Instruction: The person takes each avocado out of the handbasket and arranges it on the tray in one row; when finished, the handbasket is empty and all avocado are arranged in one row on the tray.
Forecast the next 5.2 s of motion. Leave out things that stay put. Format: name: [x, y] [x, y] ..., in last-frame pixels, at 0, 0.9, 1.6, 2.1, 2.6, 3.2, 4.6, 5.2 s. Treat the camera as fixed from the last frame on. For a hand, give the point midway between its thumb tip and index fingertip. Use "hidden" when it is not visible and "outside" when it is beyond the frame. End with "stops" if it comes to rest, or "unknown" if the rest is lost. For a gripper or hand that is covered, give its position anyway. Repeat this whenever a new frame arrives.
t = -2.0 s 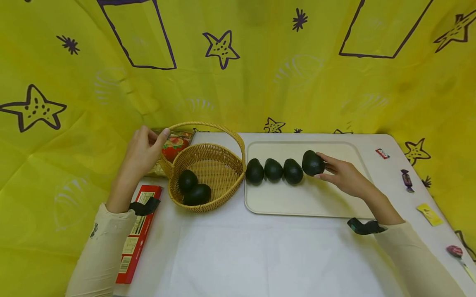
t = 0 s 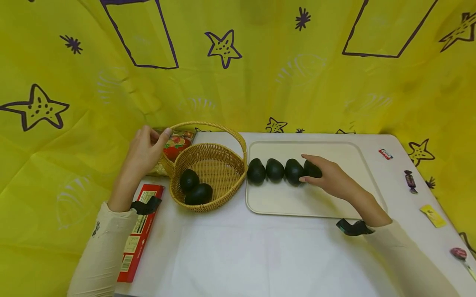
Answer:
dark green avocado: [199, 195] [199, 195] [198, 195] [199, 194] [214, 183] [219, 178] [219, 175] [215, 174]
right hand: [304, 168] [222, 181] [198, 189] [202, 192] [215, 178] [214, 174] [221, 179] [218, 174]

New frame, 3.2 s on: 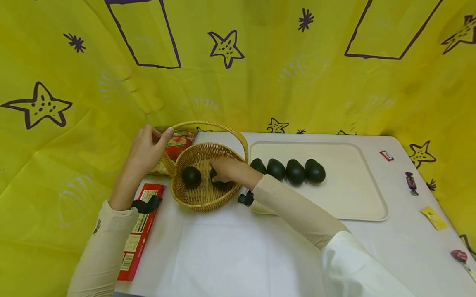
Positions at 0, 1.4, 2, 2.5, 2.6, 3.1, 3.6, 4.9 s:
dark green avocado: [220, 178] [220, 175] [216, 174] [244, 175] [255, 174] [320, 163] [341, 171] [335, 172]
right hand: [215, 174] [222, 179] [219, 174] [251, 176] [262, 175] [328, 164] [348, 172] [342, 172]

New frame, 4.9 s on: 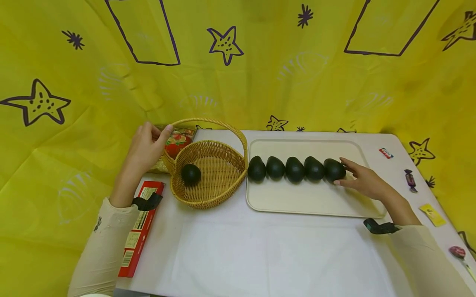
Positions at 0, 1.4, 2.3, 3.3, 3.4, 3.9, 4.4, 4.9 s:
dark green avocado: [190, 174] [190, 174] [190, 174] [189, 172] [189, 172] [191, 170] [195, 164] [204, 168]
right hand: [341, 169] [243, 171] [199, 172] [193, 176] [194, 176] [196, 173] [199, 164] [209, 167]

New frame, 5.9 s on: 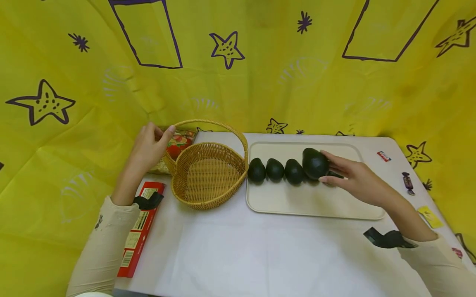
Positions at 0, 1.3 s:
dark green avocado: [315, 163] [352, 170]
right hand: [325, 166] [358, 170]

